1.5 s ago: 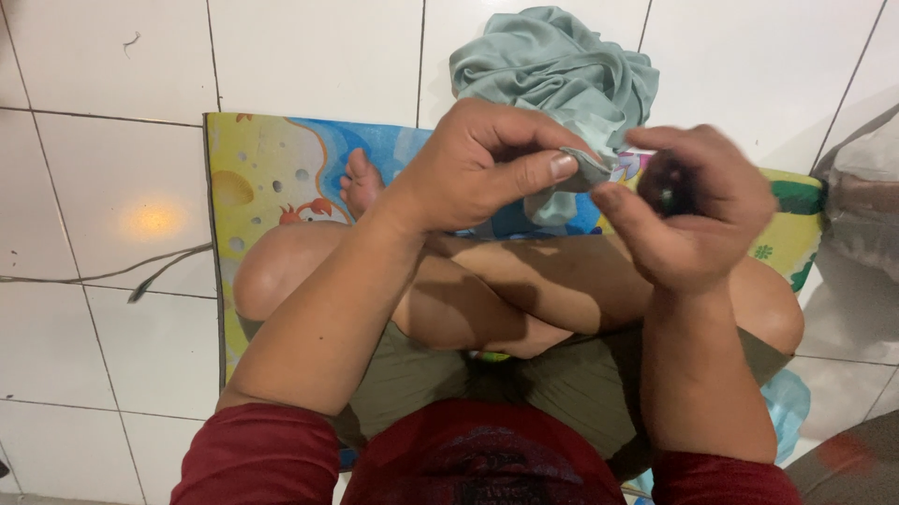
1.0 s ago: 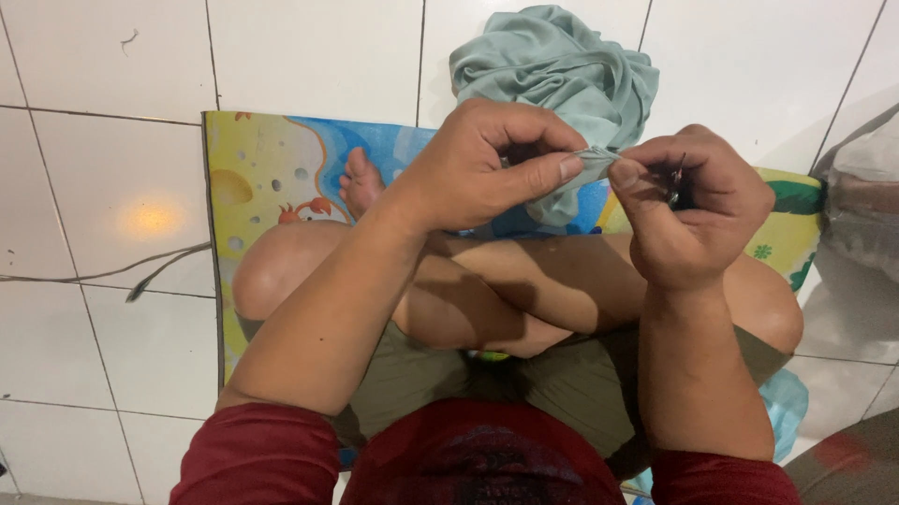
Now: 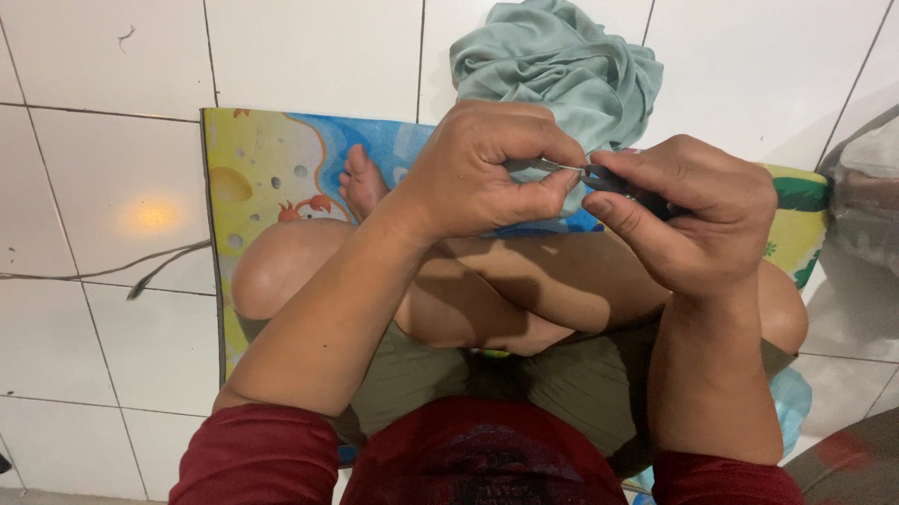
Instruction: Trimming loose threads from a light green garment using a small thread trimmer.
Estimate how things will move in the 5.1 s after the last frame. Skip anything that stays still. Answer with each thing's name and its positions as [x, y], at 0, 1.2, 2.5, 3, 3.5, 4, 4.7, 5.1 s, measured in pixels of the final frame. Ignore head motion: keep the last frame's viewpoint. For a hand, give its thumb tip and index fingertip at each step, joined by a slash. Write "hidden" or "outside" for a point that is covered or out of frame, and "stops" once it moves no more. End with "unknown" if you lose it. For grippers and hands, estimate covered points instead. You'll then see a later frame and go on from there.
light green garment: [556, 73] [557, 75] [556, 72] [560, 126] [573, 117] [569, 106] [569, 95] [563, 90]
small black thread trimmer: [622, 185] [619, 189] [666, 181] [620, 204] [617, 195] [595, 193] [668, 169] [693, 150]
left hand: [567, 183]/[574, 178] [566, 191]/[569, 185] [582, 189]/[592, 185] [569, 199]/[576, 204] [552, 174]/[558, 180] [555, 182]/[563, 188] [526, 170]/[516, 187] [510, 150]/[508, 141]
right hand: [590, 204]/[611, 162] [586, 198]/[605, 167] [617, 180]/[622, 164] [586, 202]/[578, 199] [578, 200]/[576, 168] [563, 200]/[557, 161] [632, 151]/[624, 174] [655, 135]/[644, 157]

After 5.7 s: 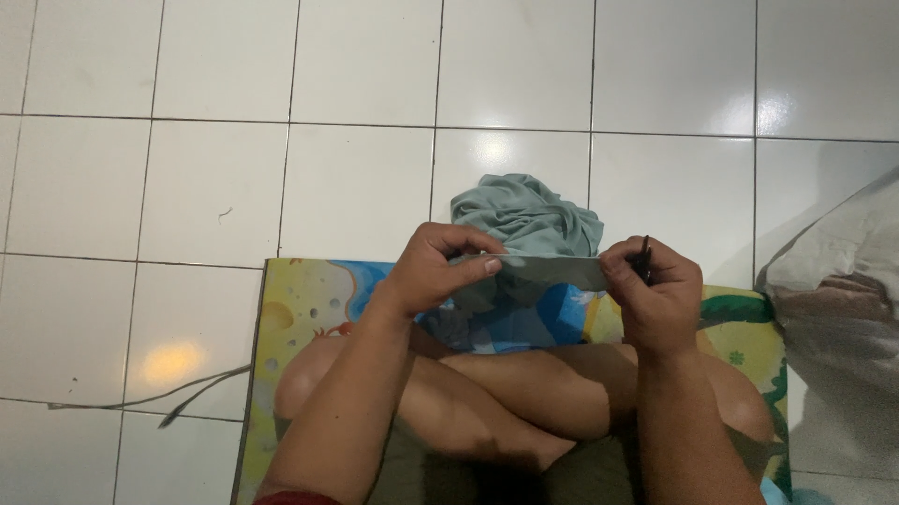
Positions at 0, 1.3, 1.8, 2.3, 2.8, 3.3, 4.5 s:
light green garment: [527, 231] [528, 225] [528, 248] [511, 261] [502, 281] [492, 267] [500, 283]
small black thread trimmer: [643, 260] [568, 284] [597, 303] [569, 341] [567, 344] [560, 337] [551, 407]
left hand: [495, 268]/[499, 254] [535, 263]/[540, 276] [542, 306]/[542, 305] [517, 370]/[523, 335] [474, 348]/[478, 355] [505, 358]/[503, 340] [526, 390]/[539, 377]
right hand: [610, 254]/[602, 262] [544, 287]/[544, 266] [563, 293]/[570, 301] [534, 355]/[550, 350] [528, 354]/[541, 343] [528, 342]/[532, 326] [531, 400]/[532, 395]

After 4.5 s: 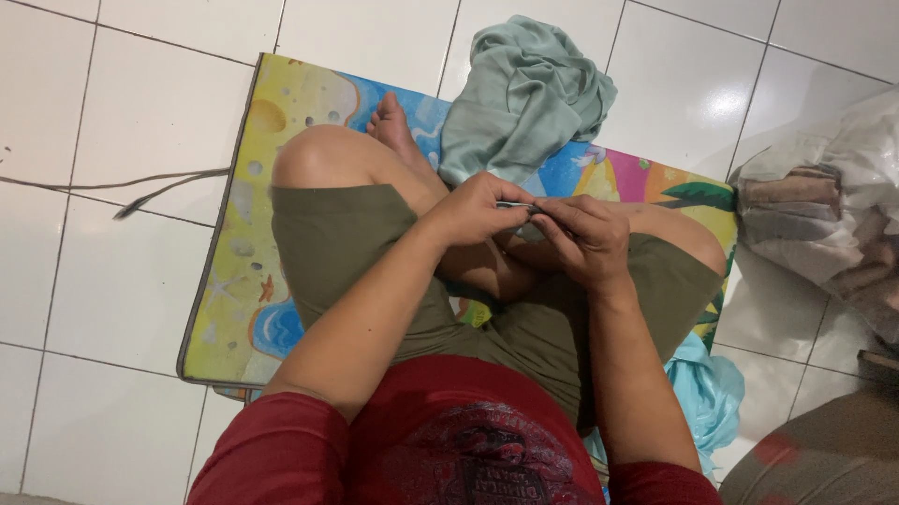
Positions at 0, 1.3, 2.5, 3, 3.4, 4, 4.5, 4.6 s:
small black thread trimmer: [552, 219] [578, 207] [603, 206] [584, 206] [572, 208] [595, 210] [590, 199] [592, 201]
left hand: [525, 216]/[538, 209] [534, 191]/[535, 192] [534, 191]/[534, 186] [535, 189]/[536, 183] [539, 200]/[542, 191] [537, 208]/[538, 203] [540, 202]/[539, 193] [537, 200]/[537, 191]
right hand: [533, 213]/[537, 206] [553, 206]/[561, 189] [568, 199]/[578, 201] [556, 207]/[565, 186] [549, 207]/[559, 190] [563, 205]/[568, 202] [566, 203]/[577, 182] [575, 202]/[581, 180]

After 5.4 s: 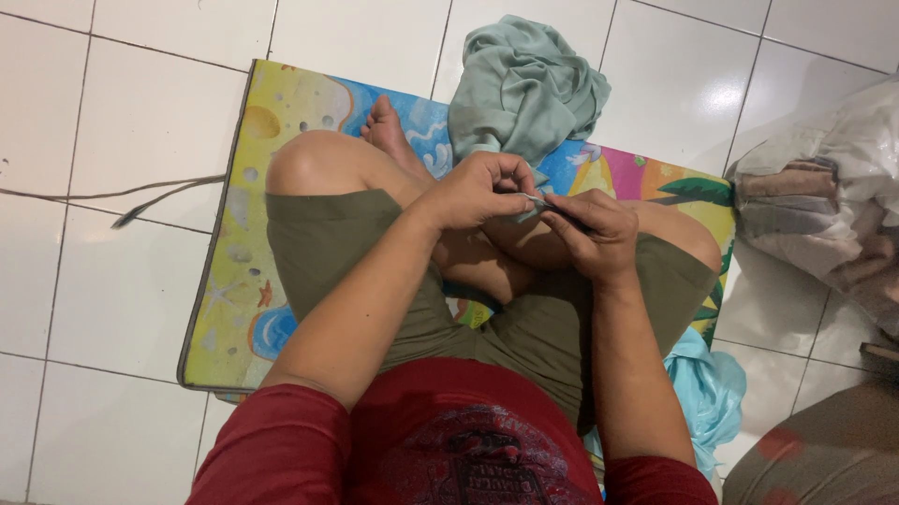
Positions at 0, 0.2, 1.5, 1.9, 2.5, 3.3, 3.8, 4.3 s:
light green garment: [525, 90] [525, 90] [484, 143] [478, 78] [481, 166] [404, 128] [398, 128] [396, 128]
small black thread trimmer: [565, 215] [561, 215] [785, 203] hidden hidden [590, 182] [593, 184] [577, 192]
left hand: [526, 207]/[529, 196] [528, 209]/[531, 199] [370, 174]/[396, 149] outside [211, 102]/[208, 92] [541, 201]/[546, 198] [527, 168]/[536, 176] [531, 171]/[541, 191]
right hand: [541, 213]/[551, 197] [539, 215]/[549, 199] [775, 180]/[774, 179] [874, 136]/[873, 133] [853, 152]/[891, 169] [560, 186]/[563, 186] [573, 185]/[576, 161] [558, 193]/[565, 174]

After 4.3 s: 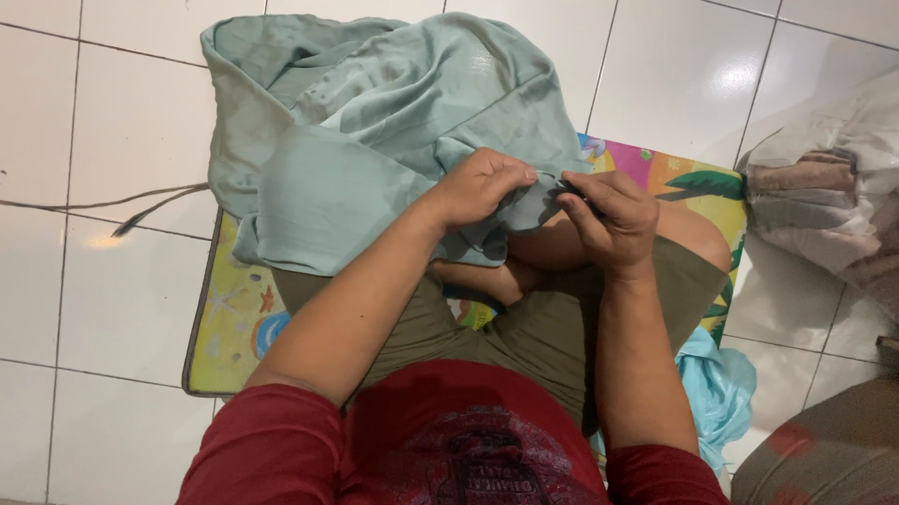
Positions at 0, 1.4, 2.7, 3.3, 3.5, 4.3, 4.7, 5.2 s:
small black thread trimmer: [577, 194] [570, 201] [633, 176] [620, 181] [602, 179] [577, 197] [589, 202] [632, 187]
left hand: [530, 172]/[541, 192] [534, 189]/[547, 207] [532, 183]/[527, 179] [537, 163]/[518, 161] [533, 166]/[516, 162] [531, 193]/[521, 190] [535, 204]/[525, 199] [523, 177]/[499, 193]
right hand: [558, 195]/[565, 175] [550, 196]/[556, 181] [604, 178]/[610, 179] [592, 178]/[598, 178] [576, 180]/[584, 175] [554, 199]/[562, 181] [539, 213]/[554, 182] [582, 190]/[595, 185]

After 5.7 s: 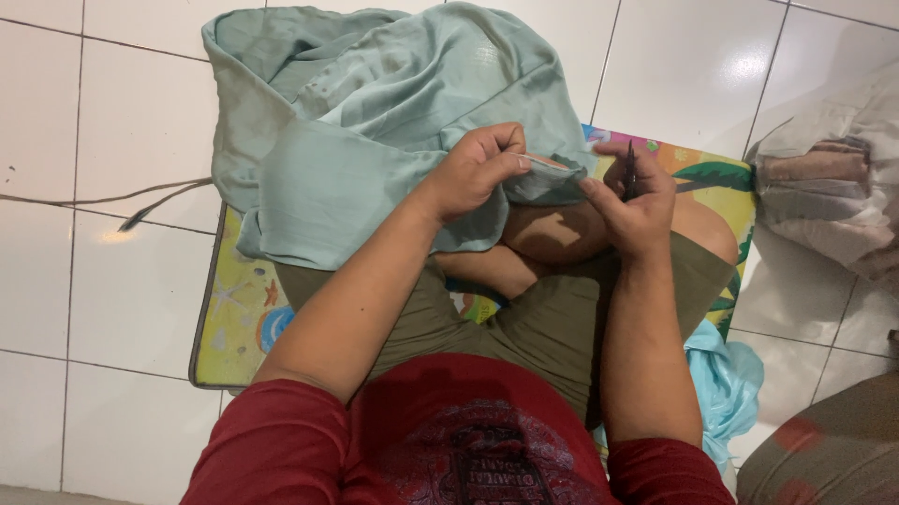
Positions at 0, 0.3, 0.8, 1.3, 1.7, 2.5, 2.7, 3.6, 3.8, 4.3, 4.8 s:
small black thread trimmer: [629, 170] [594, 189] [574, 188] [566, 189] [613, 192] [589, 191] [573, 192] [606, 192] [616, 177] [580, 193] [589, 197]
left hand: [532, 163]/[502, 168] [534, 163]/[509, 171] [536, 168]/[515, 177] [540, 176]/[518, 182] [531, 199]/[514, 198] [521, 160]/[517, 171] [525, 168]/[523, 180] [533, 197]/[531, 203] [511, 174]/[511, 180] [512, 184]/[513, 189] [508, 175]/[512, 179]
right hand: [582, 178]/[597, 151] [568, 189]/[573, 164] [556, 185]/[563, 169] [551, 190]/[558, 172] [573, 186]/[577, 178] [561, 191]/[570, 162] [551, 189]/[558, 171] [571, 193]/[573, 182] [589, 180]/[591, 173] [552, 194]/[558, 170] [565, 189]/[571, 173]

